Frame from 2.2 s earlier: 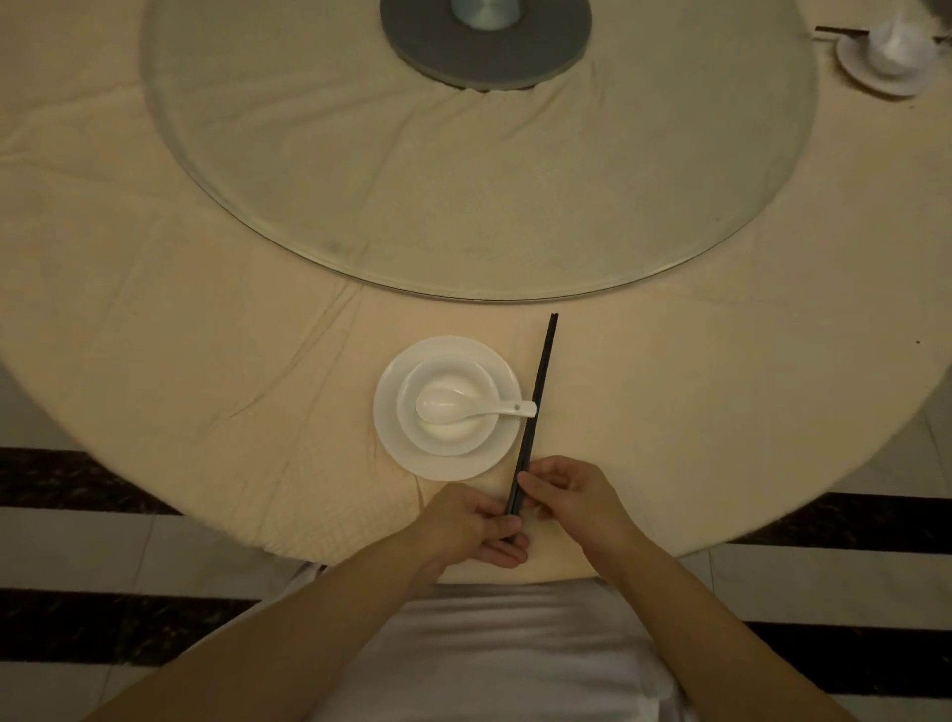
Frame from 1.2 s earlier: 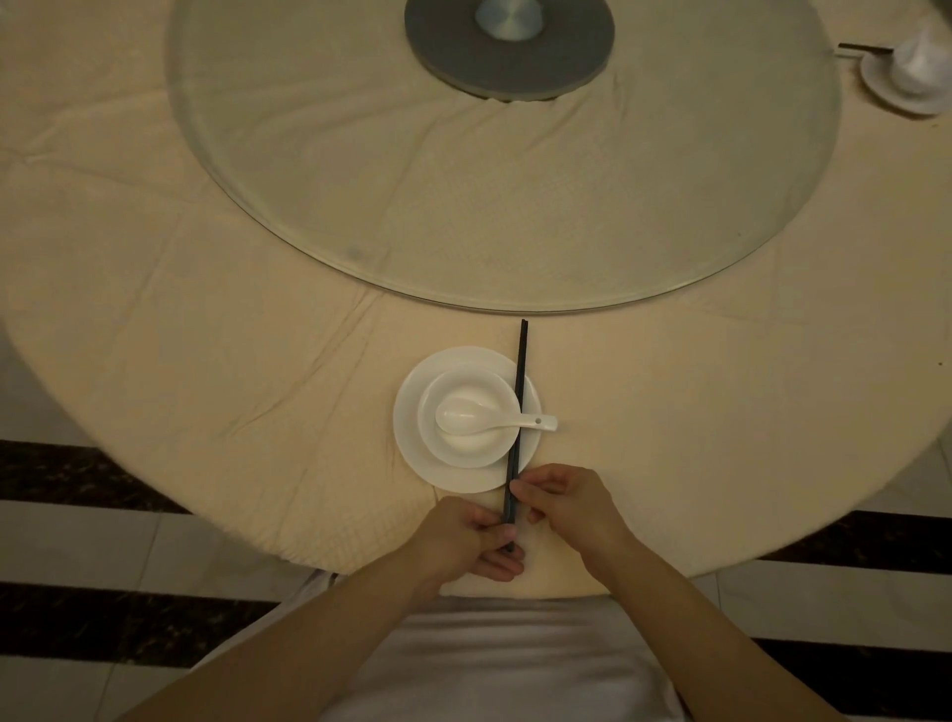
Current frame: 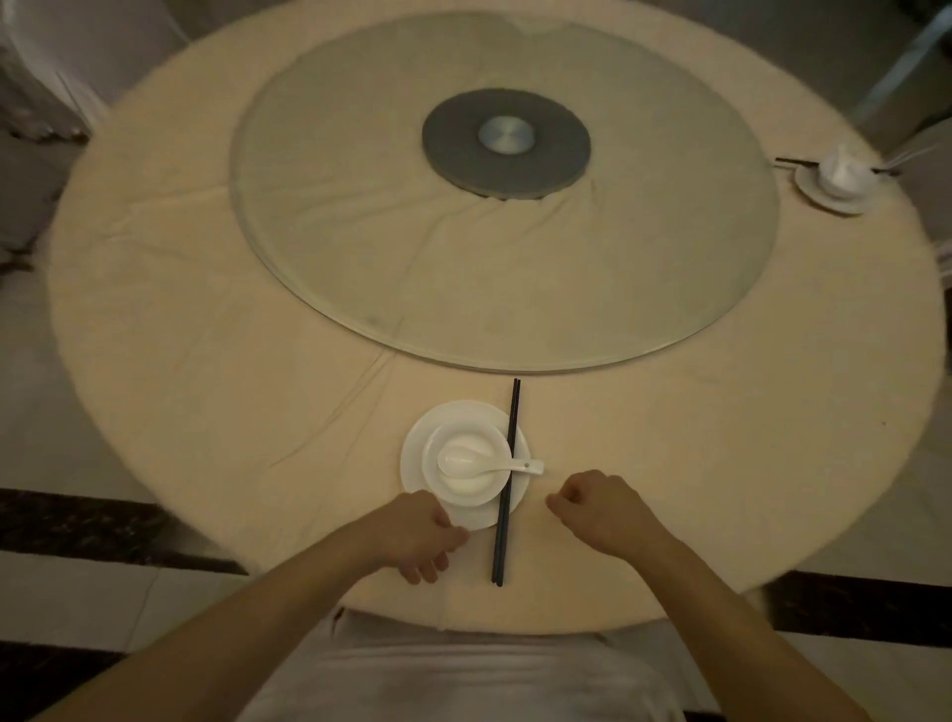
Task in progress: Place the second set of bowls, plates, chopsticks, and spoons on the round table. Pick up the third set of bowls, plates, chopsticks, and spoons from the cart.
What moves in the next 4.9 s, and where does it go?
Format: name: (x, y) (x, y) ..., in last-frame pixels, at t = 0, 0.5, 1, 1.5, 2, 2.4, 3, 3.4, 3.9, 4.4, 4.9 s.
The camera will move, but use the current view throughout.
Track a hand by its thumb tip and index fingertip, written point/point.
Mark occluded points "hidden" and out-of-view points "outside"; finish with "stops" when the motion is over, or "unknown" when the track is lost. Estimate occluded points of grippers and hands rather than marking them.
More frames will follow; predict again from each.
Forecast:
left hand: (467, 530)/(450, 553) (562, 209)/(523, 228) outside outside outside outside outside outside outside outside outside
right hand: (548, 494)/(561, 513) (716, 228)/(733, 246) outside outside outside outside outside outside outside outside outside

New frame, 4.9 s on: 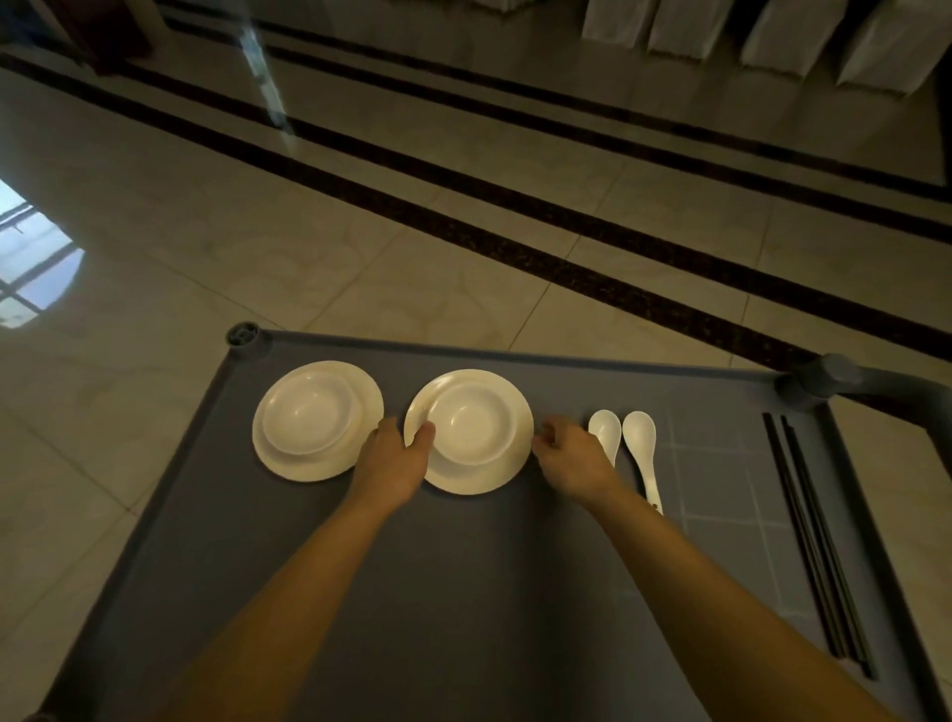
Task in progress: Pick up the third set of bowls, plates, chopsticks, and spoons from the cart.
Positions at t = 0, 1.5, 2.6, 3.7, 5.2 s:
white plate with bowl: (470, 430) (613, 475) (636, 481) (500, 462) (206, 365)
pair of black chopsticks: (803, 536) (803, 536) (801, 523) (664, 438) (334, 240)
white ceramic spoon: (644, 454) hidden hidden (641, 453) (331, 285)
left hand: (428, 421)/(407, 429) (584, 403)/(580, 416) (596, 409)/(596, 420) (448, 405)/(448, 410) (29, 342)/(75, 342)
right hand: (535, 437)/(536, 438) (687, 527)/(690, 498) (796, 548)/(816, 565) (629, 476)/(659, 481) (298, 311)/(313, 318)

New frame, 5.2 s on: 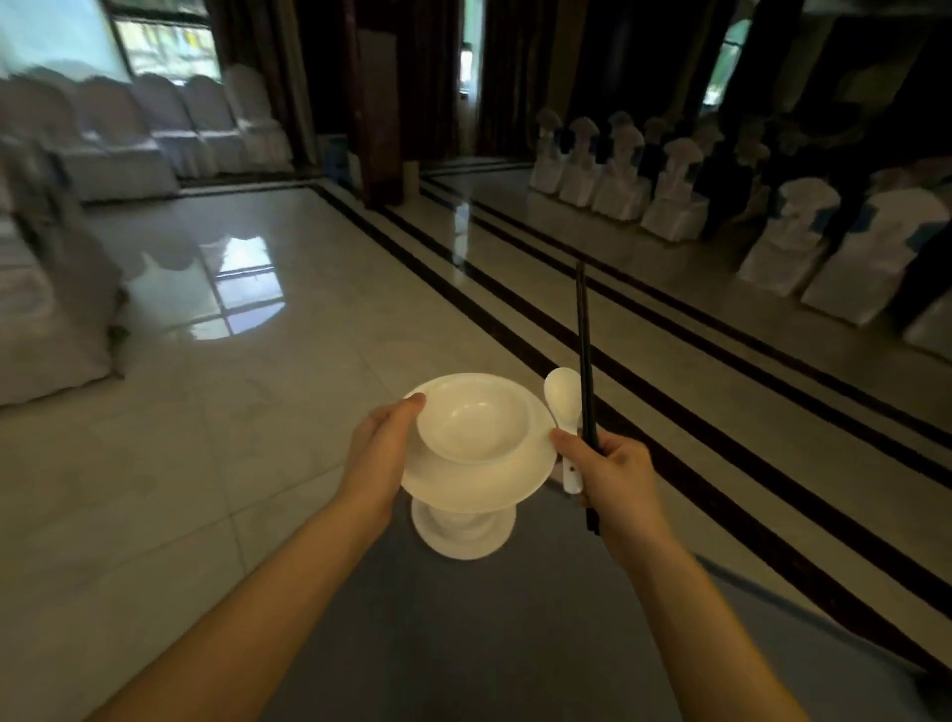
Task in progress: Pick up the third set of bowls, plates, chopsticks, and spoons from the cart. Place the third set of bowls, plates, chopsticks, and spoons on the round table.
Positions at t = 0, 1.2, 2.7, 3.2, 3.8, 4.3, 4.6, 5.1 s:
white plate with bowl: (476, 439) outside hidden hidden hidden hidden hidden hidden
pair of black chopsticks: (588, 399) outside hidden hidden hidden hidden hidden hidden
white ceramic spoon: (567, 421) outside hidden hidden hidden hidden hidden hidden
right hand: (554, 431)/(552, 437) outside unknown

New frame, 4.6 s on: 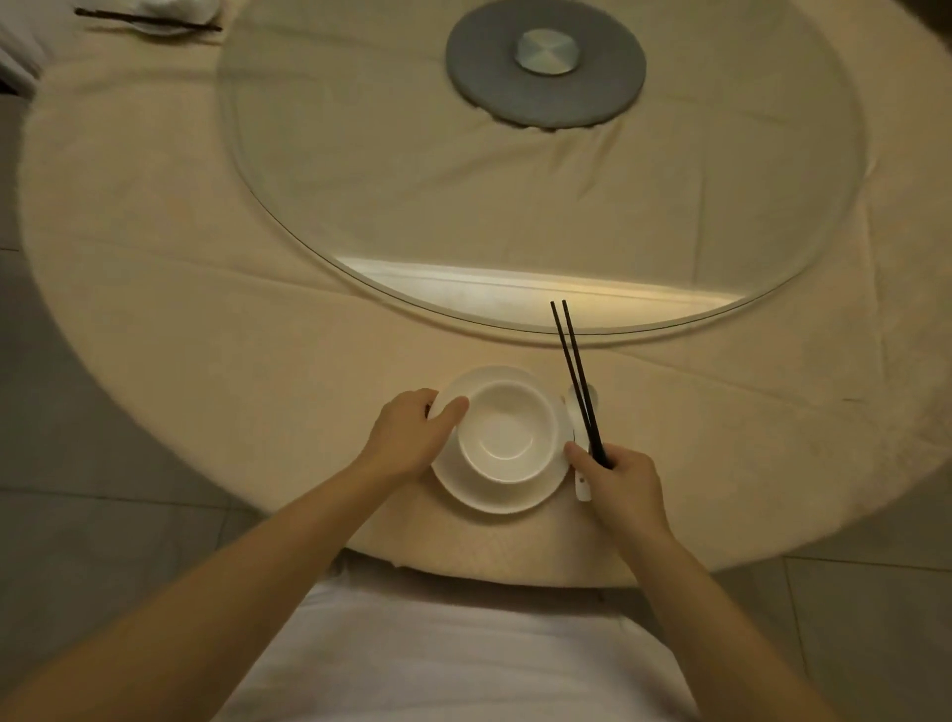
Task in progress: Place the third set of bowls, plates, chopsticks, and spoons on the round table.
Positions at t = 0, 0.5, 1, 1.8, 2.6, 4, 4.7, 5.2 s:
pair of black chopsticks: (588, 417) (599, 363) (578, 371) (587, 402) (627, 461) (551, 468) stops
white ceramic spoon: (582, 433) (576, 389) (513, 408) (518, 436) stops
left hand: (459, 396)/(450, 424) (447, 400)/(436, 387) (440, 413)/(448, 412) (446, 419)/(448, 413) (607, 569)/(607, 577) (551, 565)/(558, 574) (554, 556)/(550, 579) (490, 553)/(458, 577)
right hand: (572, 443)/(572, 471) (590, 418)/(587, 418) (548, 414)/(562, 430) (559, 433)/(567, 458) (604, 477)/(592, 487) (544, 506)/(551, 510) (543, 501)/(545, 510) (588, 507)/(602, 515)

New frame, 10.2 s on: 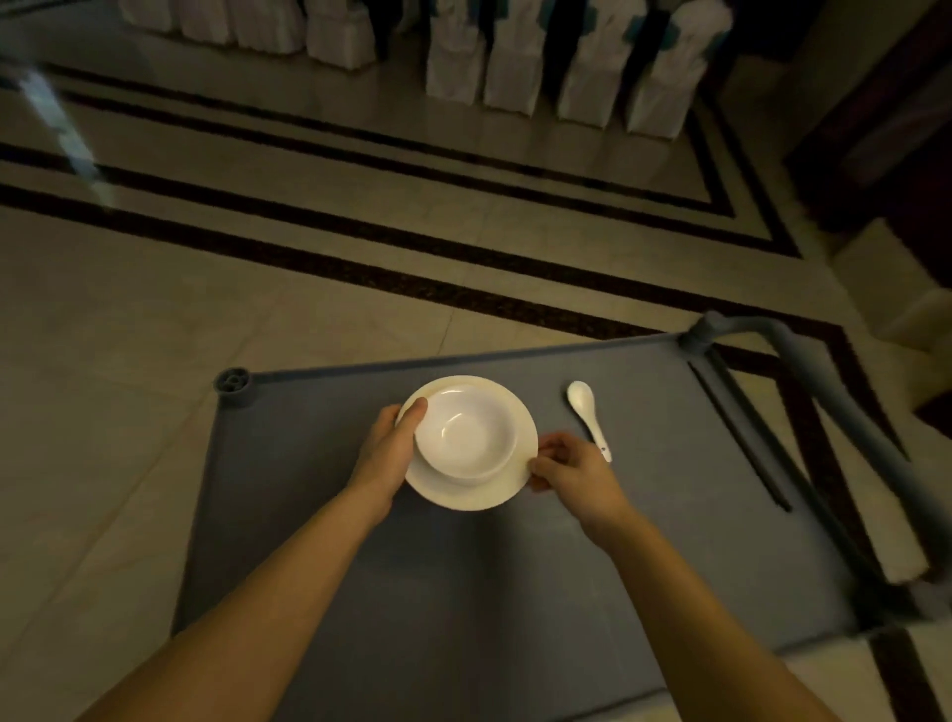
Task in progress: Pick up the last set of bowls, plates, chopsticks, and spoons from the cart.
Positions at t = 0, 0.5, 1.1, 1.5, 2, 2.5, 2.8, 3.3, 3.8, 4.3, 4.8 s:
white plate with bowl: (467, 441) (660, 473) (700, 435) (669, 422) (620, 412) (565, 413) (515, 429) (474, 446) (450, 438) (239, 437) outside
pair of black chopsticks: (739, 436) (739, 436) (726, 426) (710, 424) (712, 429) (646, 393) (595, 398) (574, 404) (541, 365) (357, 321) outside
white ceramic spoon: (588, 415) (588, 415) (588, 415) (588, 415) (588, 415) (588, 415) (588, 415) (582, 410) (542, 380) (332, 360) outside
left hand: (420, 401)/(420, 406) (622, 414)/(610, 424) (669, 384)/(653, 389) (635, 374)/(628, 382) (587, 367)/(570, 377) (528, 371)/(515, 383) (469, 393)/(463, 404) (423, 411)/(416, 423) (388, 408)/(383, 418) (89, 410)/(128, 428) unknown
right hand: (535, 468)/(532, 458) (732, 514)/(727, 505) (771, 460)/(778, 458) (763, 448)/(759, 440) (748, 449)/(759, 439) (676, 411)/(671, 417) (602, 416)/(618, 432) (582, 431)/(594, 434) (538, 396)/(534, 410) (318, 382)/(328, 397) outside

